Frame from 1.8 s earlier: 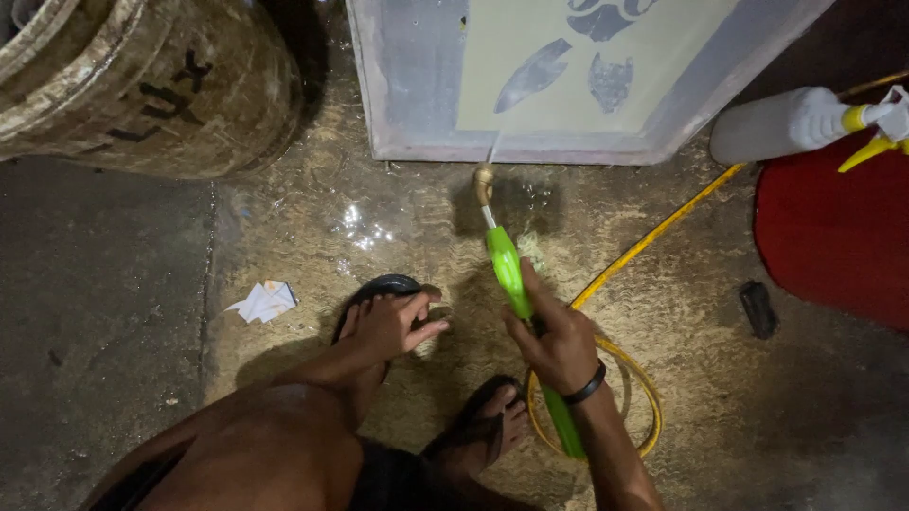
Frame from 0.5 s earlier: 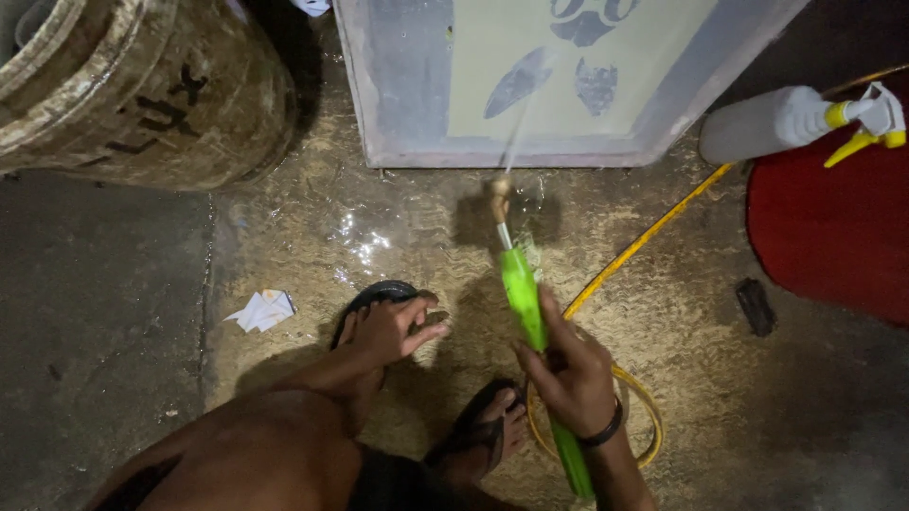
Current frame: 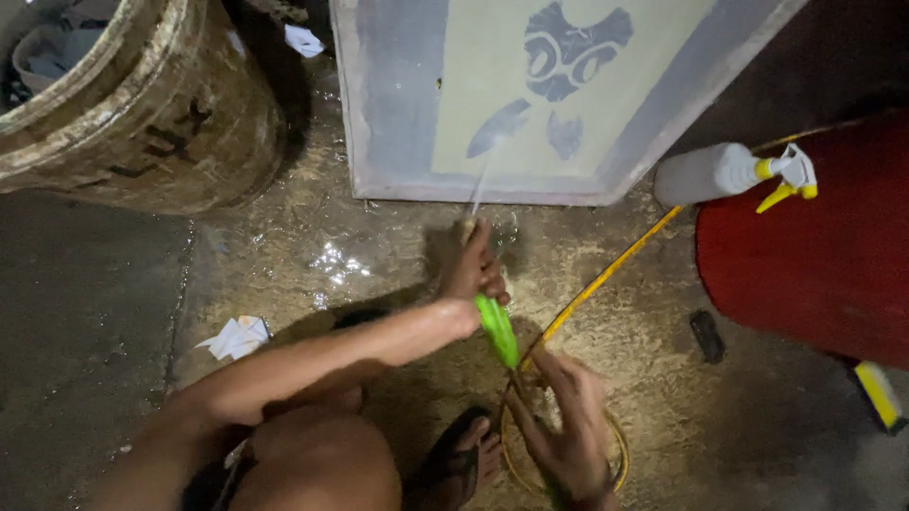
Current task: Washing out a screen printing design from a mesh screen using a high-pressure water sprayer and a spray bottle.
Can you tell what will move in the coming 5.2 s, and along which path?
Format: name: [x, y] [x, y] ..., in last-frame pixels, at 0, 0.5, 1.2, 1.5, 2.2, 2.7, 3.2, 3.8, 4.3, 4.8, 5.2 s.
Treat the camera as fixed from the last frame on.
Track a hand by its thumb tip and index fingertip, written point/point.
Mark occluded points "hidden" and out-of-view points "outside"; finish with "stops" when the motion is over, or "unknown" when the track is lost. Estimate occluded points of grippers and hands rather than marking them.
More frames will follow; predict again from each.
green spray wand with brass nozzle and yellow hose: [500, 338] [514, 345] [506, 349] [504, 352] [499, 354] [493, 353] [489, 358] [487, 362] [498, 359] [494, 362] [490, 363]
left hand: [489, 220]/[494, 254] [500, 223]/[498, 269] [498, 228]/[496, 274] [491, 229]/[492, 278] [485, 249]/[496, 274] [420, 342]/[405, 349] stops
right hand: [510, 398]/[539, 352] [572, 444]/[541, 440] [544, 470]/[527, 403] [504, 449]/[529, 455] [488, 384]/[518, 332] [487, 387]/[508, 331] [483, 394]/[504, 338] [481, 398]/[501, 343] [493, 401]/[514, 345] [490, 403]/[512, 345] [483, 401]/[507, 343]

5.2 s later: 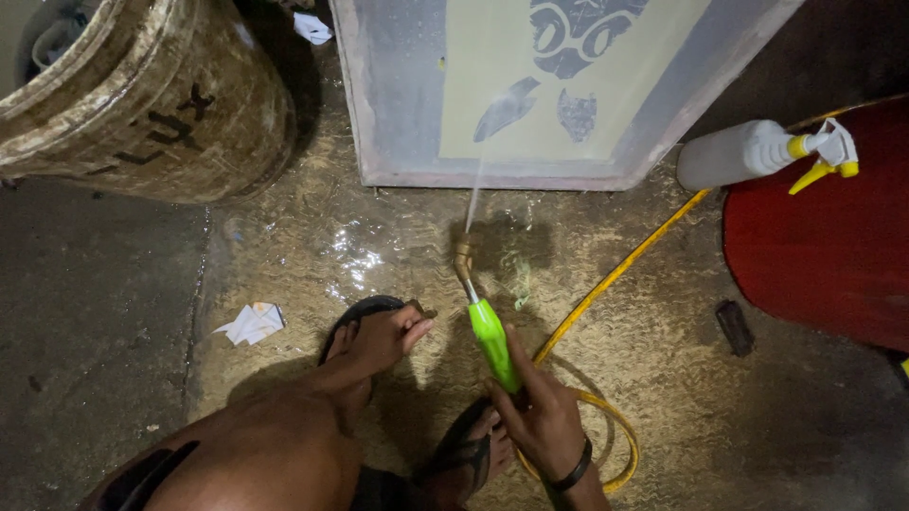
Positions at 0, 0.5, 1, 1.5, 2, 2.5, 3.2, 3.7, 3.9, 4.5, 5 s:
green spray wand with brass nozzle and yellow hose: [494, 349] [497, 347] [494, 348] [497, 350] [516, 352] [517, 353] [522, 352] [523, 350] [523, 349] [558, 348] [555, 345]
right hand: [488, 387]/[512, 329] [492, 387]/[514, 326] [489, 387]/[511, 327] [490, 390]/[514, 332] [514, 392]/[533, 336] [516, 393]/[533, 334] [518, 393]/[538, 332] [516, 390]/[541, 331] [517, 390]/[539, 331] [544, 382]/[581, 330] [541, 380]/[571, 327]

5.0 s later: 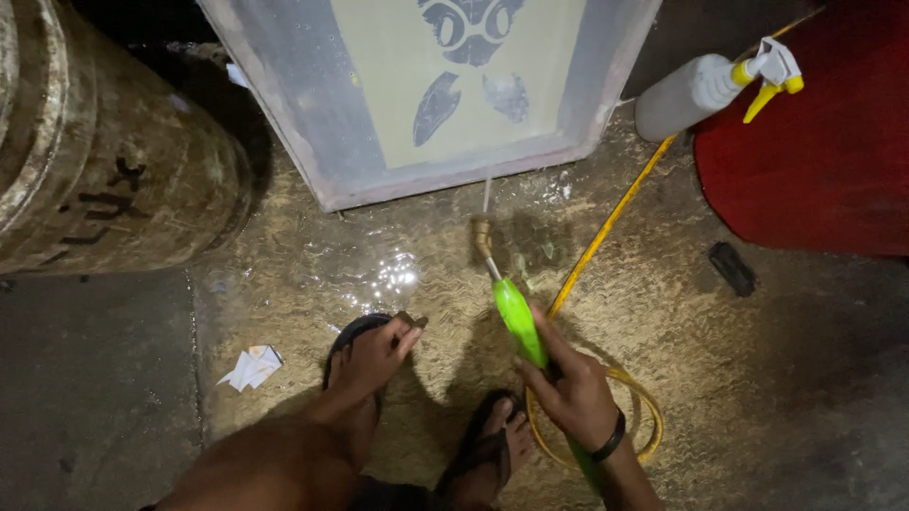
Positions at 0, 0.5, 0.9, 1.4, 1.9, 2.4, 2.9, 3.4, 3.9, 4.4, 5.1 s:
green spray wand with brass nozzle and yellow hose: [524, 329] [530, 327] [533, 325] [532, 322] [533, 321] [535, 323] [543, 322] stops
right hand: [519, 367]/[535, 308] [520, 363]/[537, 306] [521, 359]/[539, 301] [523, 357]/[541, 299] [524, 354]/[541, 298] [526, 353]/[539, 300] [533, 348]/[547, 298] [535, 343]/[548, 295] stops

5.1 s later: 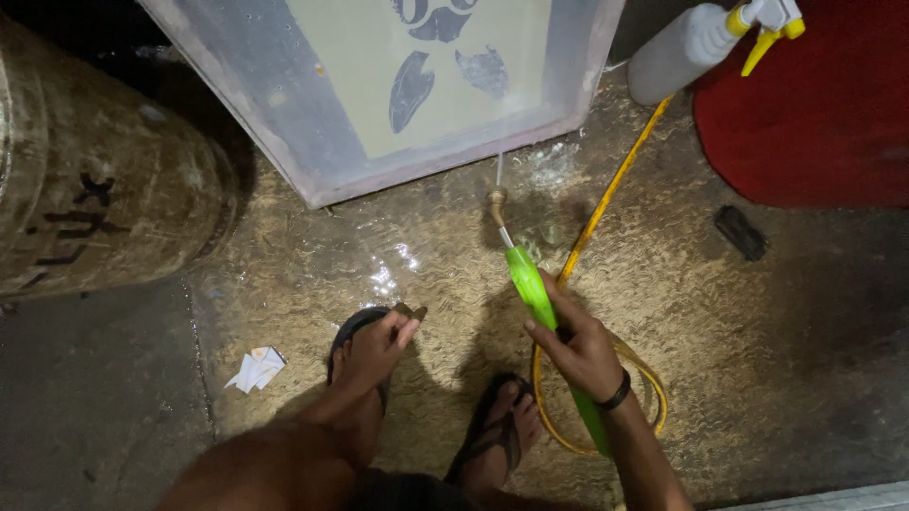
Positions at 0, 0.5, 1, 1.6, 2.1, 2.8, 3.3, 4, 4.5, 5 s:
green spray wand with brass nozzle and yellow hose: [538, 299] [542, 294] [565, 278] [562, 269] [558, 268] [552, 268] [551, 266] [534, 271] stops
right hand: [528, 324]/[538, 274] [535, 319]/[547, 265] [559, 303]/[563, 250] [560, 294]/[561, 244] [557, 293]/[559, 240] [550, 296]/[552, 244] [548, 291]/[553, 238] [530, 299]/[531, 238] [530, 301]/[527, 252] [536, 293]/[537, 242]

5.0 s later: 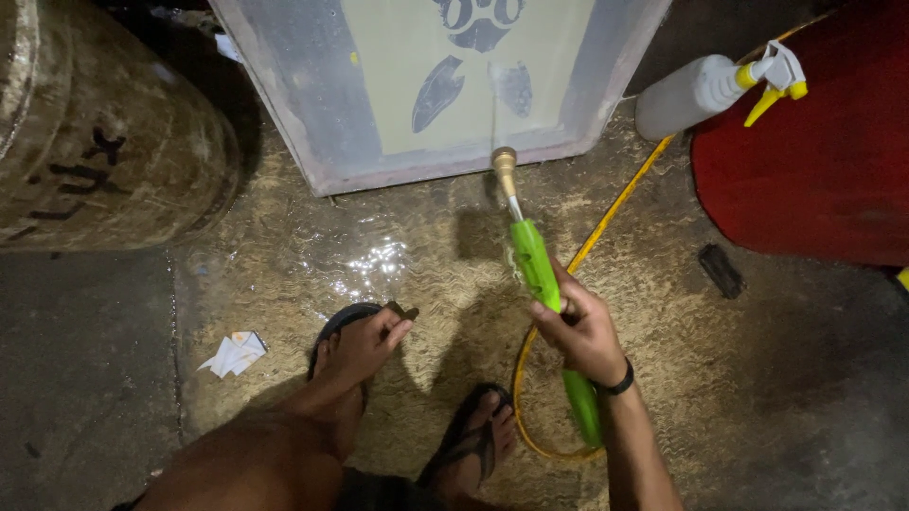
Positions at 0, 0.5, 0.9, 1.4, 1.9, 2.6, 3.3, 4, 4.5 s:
green spray wand with brass nozzle and yellow hose: [540, 278] [537, 275] [536, 273] [537, 276] [539, 277] [544, 290] stops
left hand: [408, 326]/[397, 328] [409, 326]/[398, 328] [409, 327]/[397, 328] [409, 326]/[398, 329] [411, 326]/[398, 328] [464, 198]/[471, 161] [506, 141]/[520, 73] [479, 118]/[529, 81] [486, 113]/[542, 96]
right hand: [541, 305]/[547, 257] [528, 307]/[532, 258] [533, 302]/[538, 248] [534, 304]/[529, 278] [528, 305]/[537, 252] [537, 313]/[545, 256] [539, 328]/[545, 269] stops

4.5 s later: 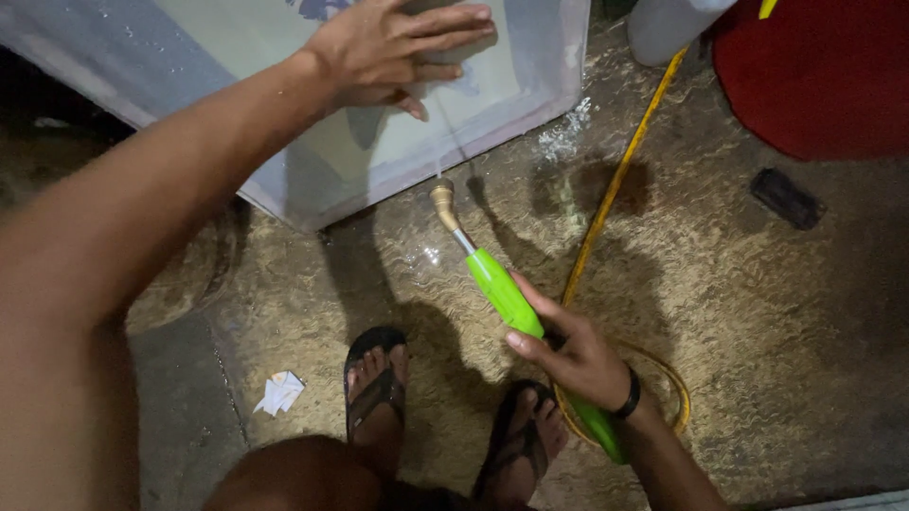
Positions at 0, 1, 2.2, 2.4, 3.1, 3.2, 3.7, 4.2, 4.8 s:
left hand: [417, 115]/[473, 76] [437, 124]/[494, 88] [397, 115]/[424, 62] [432, 133]/[477, 72] [396, 321]/[392, 319] [395, 331]/[388, 333] stops

